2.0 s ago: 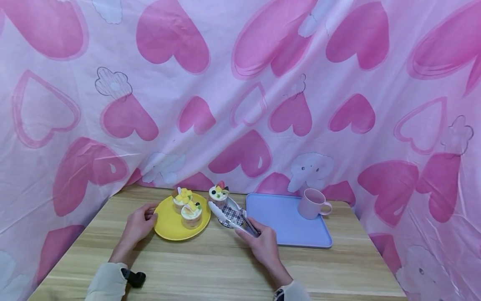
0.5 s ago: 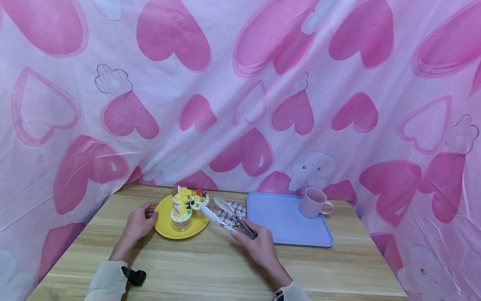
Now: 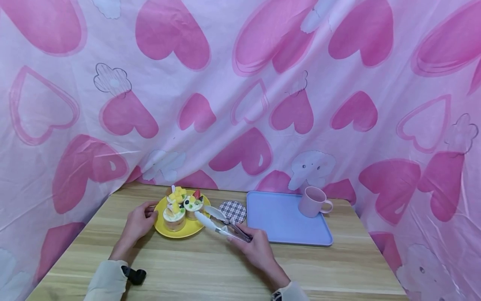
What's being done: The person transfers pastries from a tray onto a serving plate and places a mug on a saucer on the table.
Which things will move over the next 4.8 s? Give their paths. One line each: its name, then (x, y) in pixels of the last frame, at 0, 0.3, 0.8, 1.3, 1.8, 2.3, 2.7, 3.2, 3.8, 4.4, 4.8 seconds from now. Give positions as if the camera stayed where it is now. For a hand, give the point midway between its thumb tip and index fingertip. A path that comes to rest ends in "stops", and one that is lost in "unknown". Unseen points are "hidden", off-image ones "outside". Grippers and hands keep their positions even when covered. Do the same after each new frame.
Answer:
metal tongs with white tips: (225, 226) (228, 224) (233, 222) (236, 222) (247, 223) (261, 224) (274, 227) (294, 230) (305, 236) (307, 247) (308, 251)
right hand: (232, 233) (236, 231) (240, 228) (241, 229) (254, 232) (267, 234) (280, 236) (301, 239) (312, 244) (314, 258) (313, 263)

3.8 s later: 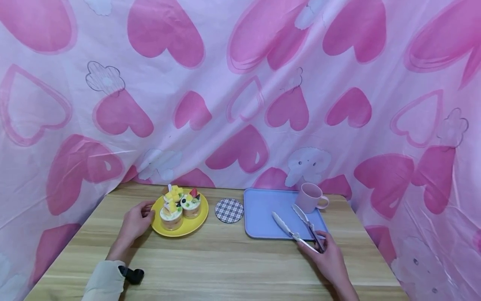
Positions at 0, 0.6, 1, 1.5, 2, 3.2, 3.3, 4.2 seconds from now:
metal tongs with white tips: (302, 232) (307, 244) (305, 247) (306, 249) (302, 239) stops
left hand: (151, 208) (152, 208) (151, 208) (151, 208) (149, 201) (212, 209) (215, 211) (225, 214)
right hand: (309, 239) (311, 253) (310, 258) (314, 249) (325, 222) (327, 195) (326, 195) (322, 197)

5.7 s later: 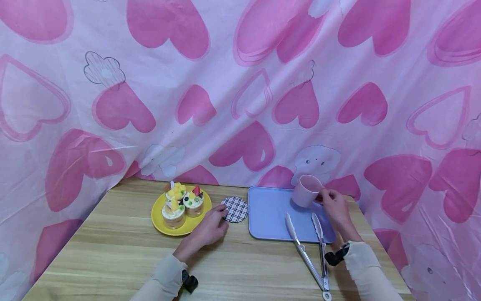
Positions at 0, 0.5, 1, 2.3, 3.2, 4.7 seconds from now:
pink mug: (307, 191) (295, 189) (281, 191) (253, 193) (240, 198) (237, 200)
right hand: (323, 192) (309, 188) (295, 189) (266, 193) (253, 197) (249, 198)

